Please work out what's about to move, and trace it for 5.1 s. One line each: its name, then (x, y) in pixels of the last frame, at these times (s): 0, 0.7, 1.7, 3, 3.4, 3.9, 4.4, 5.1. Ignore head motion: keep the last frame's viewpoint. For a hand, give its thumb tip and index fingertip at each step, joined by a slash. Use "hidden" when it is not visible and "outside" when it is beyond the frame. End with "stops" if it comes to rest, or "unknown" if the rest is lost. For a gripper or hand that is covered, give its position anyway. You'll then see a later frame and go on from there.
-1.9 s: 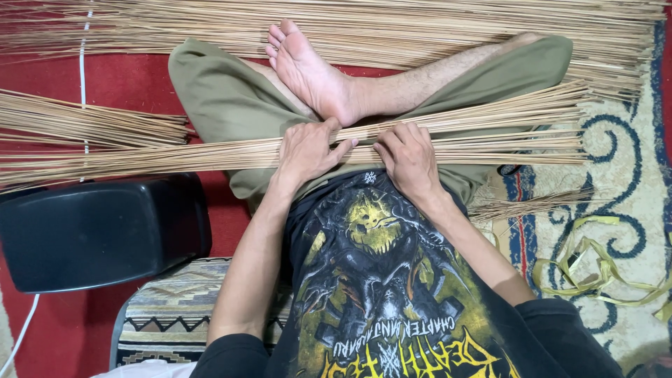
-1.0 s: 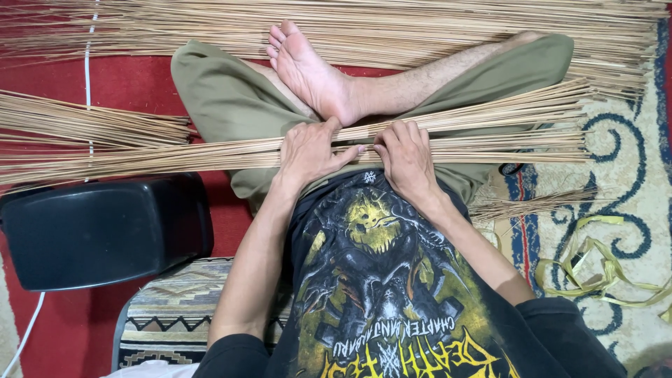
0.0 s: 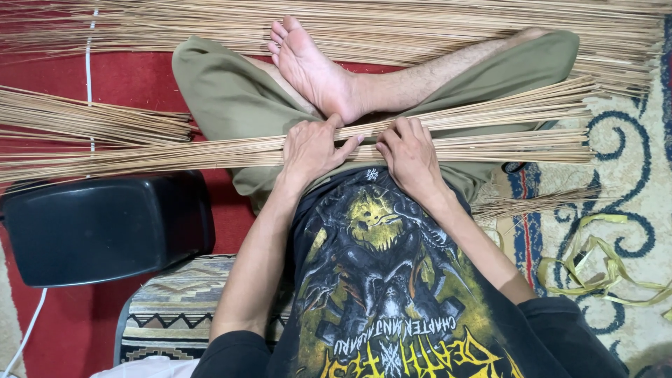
left hand: (359, 138)/(339, 129) (361, 145)/(341, 129) (363, 143)/(340, 130) (360, 140)/(340, 131) (367, 148)/(338, 135) (366, 149)/(339, 136) (362, 143)/(340, 136) (366, 152)/(341, 135)

